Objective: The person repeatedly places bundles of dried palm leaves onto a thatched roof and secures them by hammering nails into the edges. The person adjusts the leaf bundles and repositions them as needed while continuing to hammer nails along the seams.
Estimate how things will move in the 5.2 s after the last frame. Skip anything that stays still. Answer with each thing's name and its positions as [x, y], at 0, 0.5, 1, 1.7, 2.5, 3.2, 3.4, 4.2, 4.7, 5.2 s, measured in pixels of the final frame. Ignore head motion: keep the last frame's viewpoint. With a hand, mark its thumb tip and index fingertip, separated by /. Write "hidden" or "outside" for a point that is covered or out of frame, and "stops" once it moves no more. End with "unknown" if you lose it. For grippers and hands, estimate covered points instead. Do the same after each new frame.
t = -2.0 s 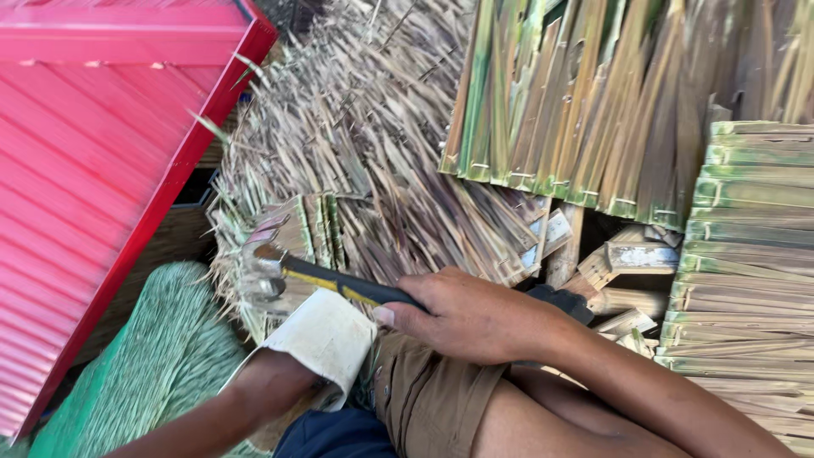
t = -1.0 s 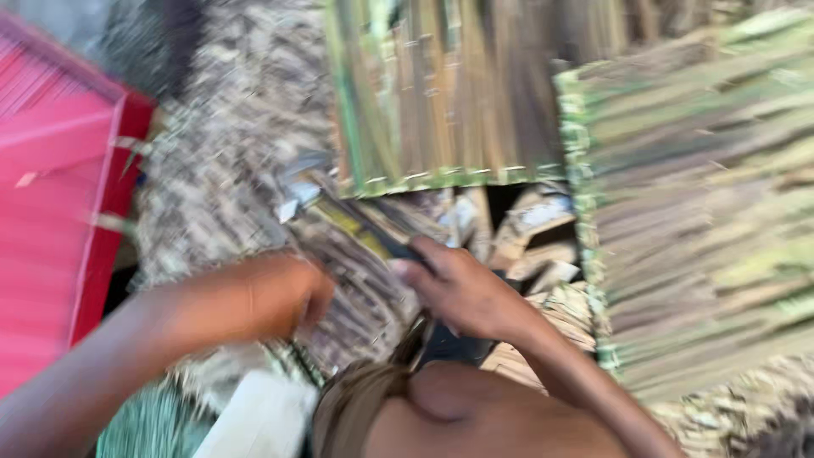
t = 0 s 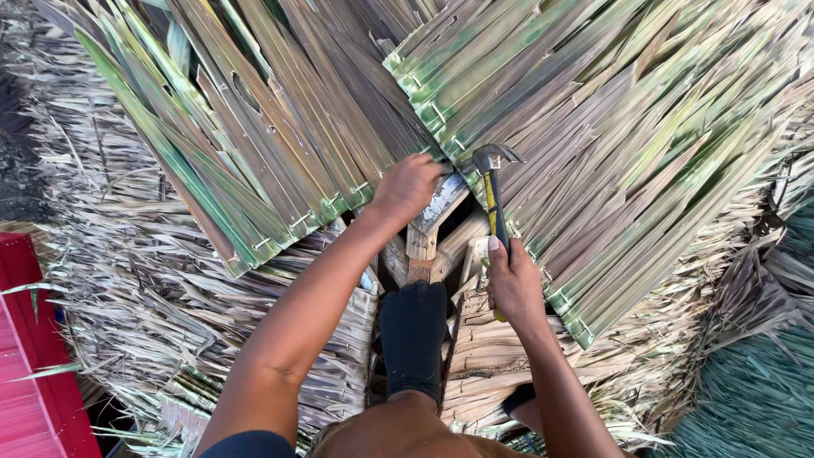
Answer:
claw hammer with yellow and black handle: [496, 216] [503, 225] [513, 230] [524, 240] [538, 236] [521, 241] [520, 242] [524, 246] [531, 241] [515, 229]
left hand: [431, 178]/[439, 177] [435, 190]/[436, 187] [444, 177]/[444, 170] [475, 174]/[480, 169] [483, 182]/[481, 185] [462, 139]/[448, 144] [455, 130]/[444, 133] [453, 115]/[444, 109] [448, 128]/[438, 123] [443, 131]/[436, 118]
right hand: [493, 242]/[493, 261] [498, 246]/[499, 268] [507, 251]/[507, 272] [521, 262]/[515, 277] [531, 268]/[524, 281] [519, 269]/[516, 285] [520, 271]/[518, 284] [517, 274]/[513, 283] [528, 271]/[526, 288] [522, 251]/[529, 263]

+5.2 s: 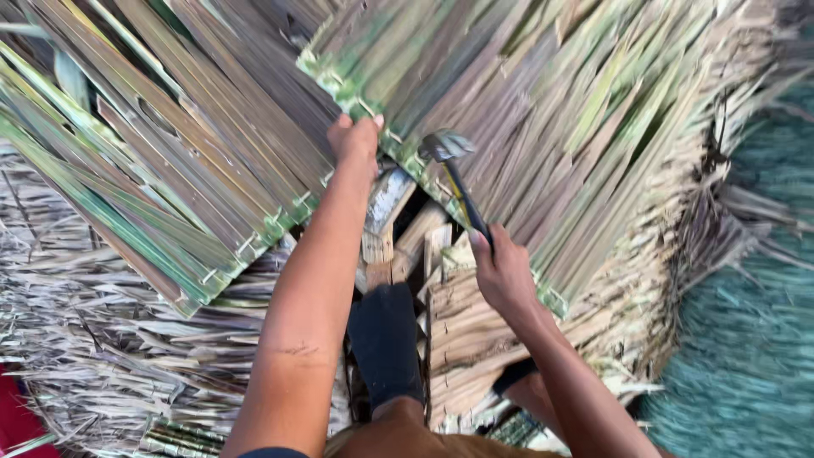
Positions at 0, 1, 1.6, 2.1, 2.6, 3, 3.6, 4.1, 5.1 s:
claw hammer with yellow and black handle: [466, 204] [447, 200] outside outside outside outside outside outside [212, 197]
stitched palm-leaf thatch panel: hidden outside outside outside outside outside outside outside [233, 299]
left hand: [382, 111]/[372, 98] [262, 173]/[264, 167] outside outside outside outside [303, 436]/[306, 428] outside/[270, 450] unknown
right hand: [476, 225]/[486, 236] [458, 228]/[464, 246] outside outside outside outside outside outside [247, 244]/[277, 253]

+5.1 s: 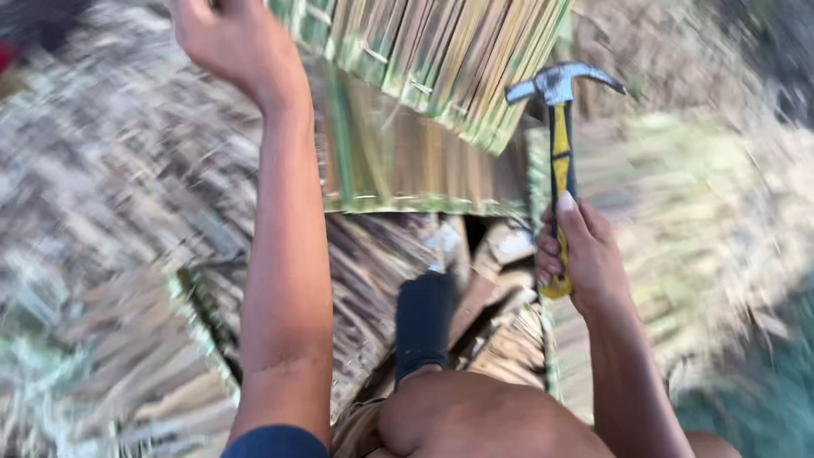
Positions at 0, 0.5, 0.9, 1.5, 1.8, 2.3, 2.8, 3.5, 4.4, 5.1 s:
claw hammer with yellow and black handle: [561, 172] [611, 232] [612, 204] [650, 174] [604, 178] [574, 198] [599, 230] [571, 269] [562, 272] [569, 267]
stitched palm-leaf thatch panel: [374, 235] [492, 135] [480, 137] [490, 116] [461, 134] [446, 155] stops
right hand: [555, 206]/[547, 223] [578, 234]/[580, 235] [565, 220]/[579, 222] [612, 171]/[628, 176] [567, 197]/[582, 198] [543, 216]/[559, 218] [575, 251]/[583, 265] [562, 287]/[556, 306] [556, 292]/[555, 306] [563, 284]/[553, 303]

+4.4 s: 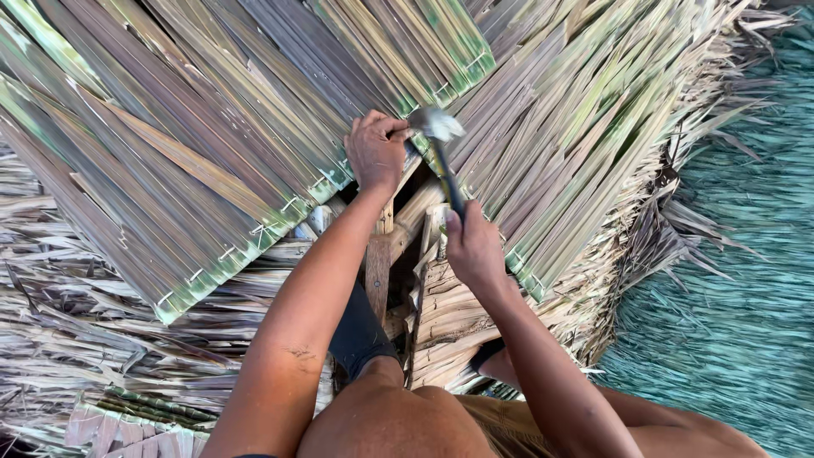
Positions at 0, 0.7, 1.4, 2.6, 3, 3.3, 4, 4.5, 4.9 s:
claw hammer with yellow and black handle: [450, 181] [459, 165] [535, 169] outside outside outside [335, 223] [331, 231] [334, 223]
left hand: [404, 130]/[406, 129] [386, 154]/[391, 133] [382, 160]/[389, 132] outside outside outside [256, 234]/[253, 224] [288, 218]/[286, 217] [275, 233]/[269, 229]
right hand: [453, 212]/[464, 222] [459, 194]/[464, 214] [483, 214]/[480, 208] outside outside outside [361, 251]/[378, 244] [350, 269]/[380, 269] [353, 260]/[376, 262]

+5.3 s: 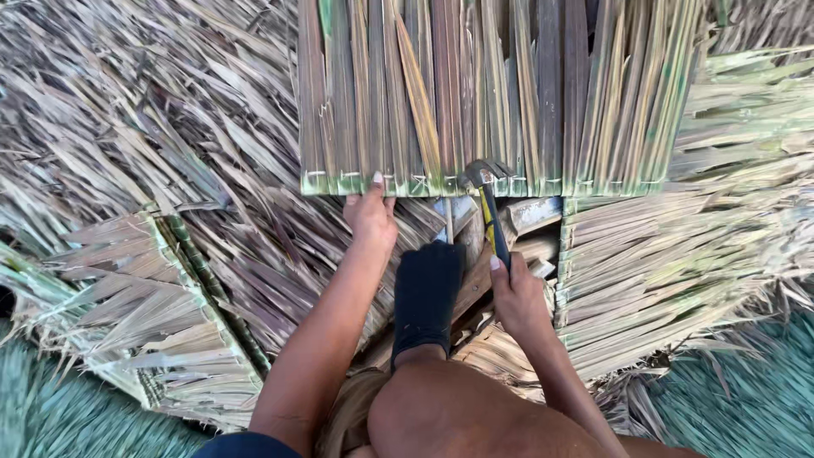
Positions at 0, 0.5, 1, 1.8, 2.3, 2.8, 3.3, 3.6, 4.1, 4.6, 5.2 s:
claw hammer with yellow and black handle: [493, 225] [551, 211] [529, 244] [434, 53] outside outside [163, 368] [140, 362] [312, 219] outside [754, 404]
stitched palm-leaf thatch panel: [140, 318] [140, 318] [140, 318] [140, 318] [140, 318] [140, 318] [140, 318] [190, 360] [147, 355] outside [709, 215]
left hand: [378, 188]/[368, 188] [378, 188]/[365, 190] [381, 191]/[369, 193] outside outside outside [215, 381]/[216, 374] [258, 340]/[256, 334] [106, 379]/[74, 361] [772, 37]/outside [688, 314]/[699, 311]
right hand: [496, 264]/[502, 274] [531, 267]/[520, 280] [524, 260]/[519, 268] [493, 182]/[500, 177] outside outside [204, 417]/[259, 367] [159, 380]/[221, 365] [341, 246]/[376, 265] outside [715, 359]/[723, 363]

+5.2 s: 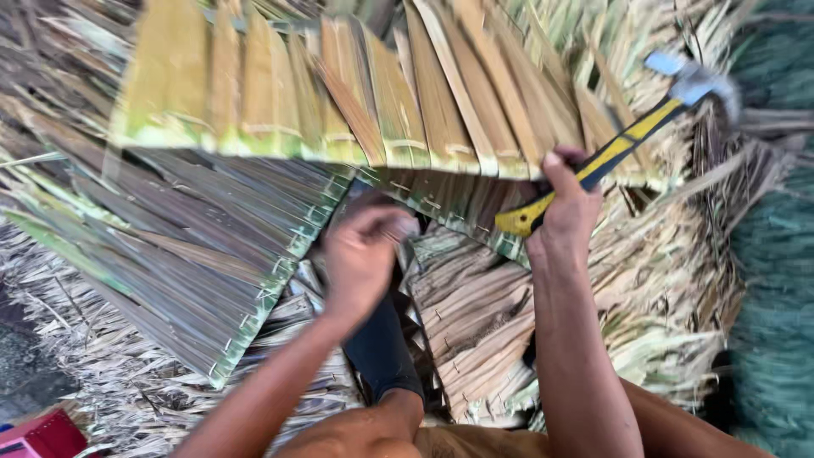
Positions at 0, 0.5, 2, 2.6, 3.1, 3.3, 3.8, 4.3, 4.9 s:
claw hammer with yellow and black handle: [617, 149] [522, 206] [469, 222] [482, 285] [492, 277] [472, 284] [475, 283] [478, 282] [469, 270]
stitched palm-leaf thatch panel: [382, 95] [464, 118] [434, 170] stops
left hand: [414, 207]/[413, 197] [352, 135]/[348, 132] [400, 207]/[403, 199] [432, 237]/[434, 229] [433, 237]/[433, 229] [432, 235]/[430, 228] [376, 207]/[376, 202] [392, 192]/[379, 198] [391, 193]/[381, 202]
right hand: [548, 156]/[557, 150] [481, 210]/[488, 198] [462, 249]/[477, 239] [480, 313]/[479, 316] [482, 314]/[487, 317] [474, 313]/[483, 320] [474, 310]/[484, 318] [475, 307]/[484, 320] [467, 294]/[471, 304]

